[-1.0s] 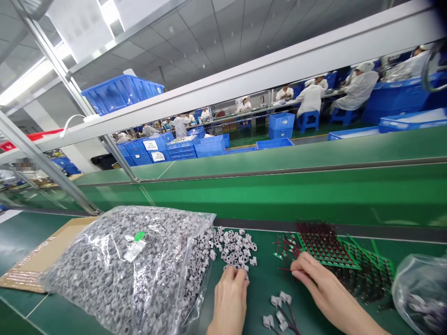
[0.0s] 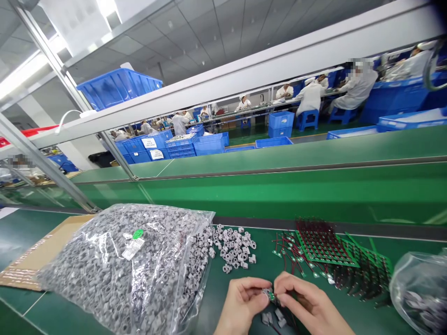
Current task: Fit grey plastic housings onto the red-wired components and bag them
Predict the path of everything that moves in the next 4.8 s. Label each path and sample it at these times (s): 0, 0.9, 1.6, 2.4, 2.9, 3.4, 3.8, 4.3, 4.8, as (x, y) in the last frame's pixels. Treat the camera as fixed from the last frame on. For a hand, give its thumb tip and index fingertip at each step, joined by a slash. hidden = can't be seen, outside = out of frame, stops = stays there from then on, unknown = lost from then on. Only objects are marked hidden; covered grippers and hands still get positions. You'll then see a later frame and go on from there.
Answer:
grey plastic housing: (266, 294) (269, 296) (280, 299) hidden hidden hidden hidden hidden hidden
small red-wired circuit board: (272, 296) (271, 296) (281, 300) hidden hidden hidden hidden hidden hidden
grey plastic housing: (227, 268) (227, 268) (227, 268) (247, 278) (270, 288) (267, 286) (269, 289) (268, 294) hidden
small red-wired circuit board: hidden hidden (295, 269) (278, 285) (272, 286) (271, 288) (271, 290) (270, 296) hidden
left hand: (269, 299)/(264, 283) (268, 299)/(272, 294) (274, 318)/(286, 319) (240, 282)/(252, 275) (272, 285)/(270, 277) (272, 286)/(271, 280) (274, 295)/(275, 286) (268, 298)/(274, 290) (235, 270)/(241, 265)
right hand: (277, 292)/(281, 305) (273, 293)/(279, 305) (299, 266)/(305, 275) (279, 281)/(283, 291) (275, 282)/(279, 296) (277, 290)/(277, 298) (274, 290)/(281, 301) (279, 271)/(286, 279) (285, 254)/(288, 264)

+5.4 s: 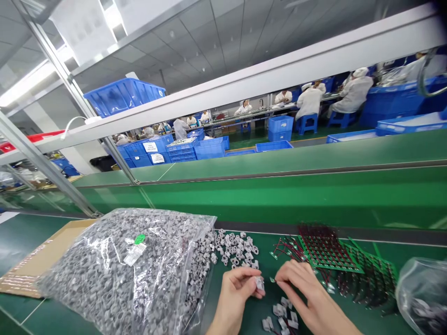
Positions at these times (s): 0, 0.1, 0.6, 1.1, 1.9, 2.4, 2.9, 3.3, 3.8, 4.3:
grey plastic housing: (259, 282) (261, 284) (261, 286) (261, 289) (262, 291) (263, 289) (263, 293) (265, 296) (266, 296) hidden
small red-wired circuit board: (272, 279) (269, 284) (267, 291) (266, 290) (266, 290) (266, 291) (267, 292) (267, 296) (268, 296) hidden
bunch of grey housings with red wires: (282, 317) (282, 317) (282, 317) (282, 317) (282, 317) (282, 317) (282, 317) (282, 317) (282, 317) (271, 322)
left hand: (260, 277)/(259, 273) (262, 281)/(261, 276) (266, 286)/(268, 287) (268, 289)/(268, 286) (264, 286)/(264, 282) (264, 283)/(264, 282) (268, 292)/(270, 289) (268, 297)/(271, 293) (266, 300)/(272, 295) (253, 285)/(257, 287)
right hand: (278, 282)/(279, 289) (276, 289)/(274, 293) (278, 297)/(271, 300) (280, 295)/(274, 303) (281, 295)/(270, 301) (281, 296)/(271, 302) (281, 298)/(269, 299) (270, 294)/(274, 305) (273, 295)/(276, 300) (268, 331)/(265, 322)

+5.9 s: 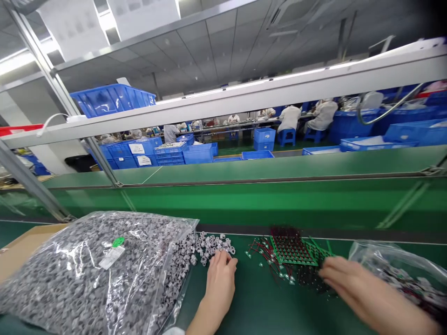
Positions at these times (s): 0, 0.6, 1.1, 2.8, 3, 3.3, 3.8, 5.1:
grey plastic housing: (228, 260) (241, 276) (245, 279) hidden (262, 321) stops
small red-wired circuit board: hidden (269, 287) (265, 278) hidden (263, 321) (262, 321) (262, 321) hidden
grey plastic housing: hidden hidden hidden (227, 276) (227, 276) (228, 275) (245, 282) (253, 300)
small red-wired circuit board: hidden hidden hidden hidden (276, 279) (271, 279) (252, 285) (255, 298)
left hand: (228, 266)/(238, 265) (244, 282)/(248, 273) (254, 280)/(249, 275) unknown
right hand: (316, 281)/(311, 282) (273, 286)/(273, 292) (267, 278)/(267, 287) unknown

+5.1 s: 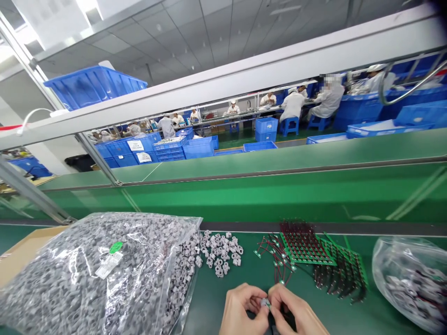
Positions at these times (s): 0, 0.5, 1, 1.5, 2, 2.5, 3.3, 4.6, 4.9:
grey plastic housing: (265, 303) (265, 309) (268, 315) (271, 325) stops
small red-wired circuit board: (267, 303) (267, 309) (270, 316) (272, 327) stops
grey plastic housing: hidden hidden hidden (222, 273) (229, 273) (245, 279) (254, 287) (256, 297) (259, 298)
small red-wired circuit board: hidden hidden hidden hidden (273, 293) (271, 289) (262, 293) (259, 298) (261, 298)
left hand: (261, 310)/(267, 302) (264, 316)/(269, 306) (262, 325)/(271, 313) (224, 279)/(229, 273) (227, 278)/(235, 272) (252, 283)/(247, 274) (249, 286)/(257, 285) (263, 300)/(264, 294) (261, 302)/(267, 296)

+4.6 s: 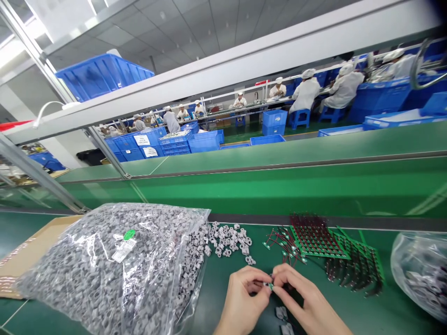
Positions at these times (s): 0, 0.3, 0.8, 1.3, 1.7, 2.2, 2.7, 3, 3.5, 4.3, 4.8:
grey plastic housing: (267, 286) (269, 287) (263, 300) (263, 313) stops
small red-wired circuit board: (270, 287) (272, 287) (265, 302) (264, 315) stops
grey plastic housing: hidden (250, 260) (250, 260) (250, 261) (250, 263) (259, 269) (259, 271) (259, 273) (259, 273) (261, 279) (258, 277)
small red-wired circuit board: hidden hidden hidden hidden hidden (261, 269) (262, 272) (262, 274) (261, 273) (262, 279) (260, 278)
left hand: (274, 290)/(275, 284) (272, 291)/(278, 286) (261, 308)/(267, 298) (247, 267)/(255, 261) (252, 270)/(255, 264) (264, 269)/(265, 263) (259, 273)/(265, 268) (260, 276)/(265, 269) (263, 276)/(266, 272) (267, 282)/(264, 276) (262, 285)/(263, 276)
right hand: (275, 285)/(280, 296) (276, 286)/(281, 295) (278, 253)/(276, 257) (263, 239)/(264, 245) (262, 238)/(262, 244) (262, 263)/(262, 273) (266, 267)/(272, 276) (266, 269)/(273, 276) (264, 270)/(270, 280) (264, 276)/(269, 287) (265, 278)/(269, 289)

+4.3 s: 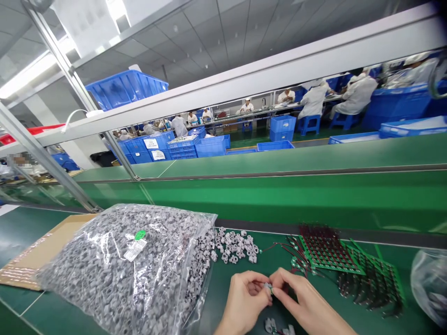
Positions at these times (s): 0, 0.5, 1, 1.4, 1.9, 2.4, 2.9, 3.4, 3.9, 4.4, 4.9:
grey plastic housing: (268, 288) (266, 286) (271, 316) (271, 316) (271, 316) (271, 316) (271, 316) hidden hidden hidden hidden
small red-wired circuit board: (270, 288) (268, 287) (273, 318) (273, 318) (273, 318) (273, 318) (273, 318) hidden hidden hidden hidden
grey plastic housing: hidden hidden (251, 257) (252, 261) (259, 271) (262, 274) (266, 283) hidden hidden hidden hidden
small red-wired circuit board: (260, 250) (260, 250) (260, 250) (263, 251) (264, 272) (264, 274) (269, 284) hidden hidden hidden hidden
bunch of grey housings with red wires: (281, 329) (281, 329) (281, 329) (281, 329) (281, 329) (281, 329) (281, 329) (315, 331) (361, 333) outside hidden
left hand: (274, 292)/(271, 285) (269, 295)/(270, 285) (264, 297)/(266, 294) (253, 266)/(257, 260) (266, 270)/(262, 264) (268, 281)/(265, 273) (268, 289)/(272, 282) (261, 329)/(269, 313) (267, 314)/(263, 306) (270, 297)/(273, 288) (279, 295)/(282, 290)
right hand: (272, 285)/(277, 297) (272, 288)/(277, 299) (270, 250)/(268, 256) (269, 247)/(268, 257) (264, 266)/(271, 280) (267, 271)/(274, 286) (272, 282)/(278, 293) unknown

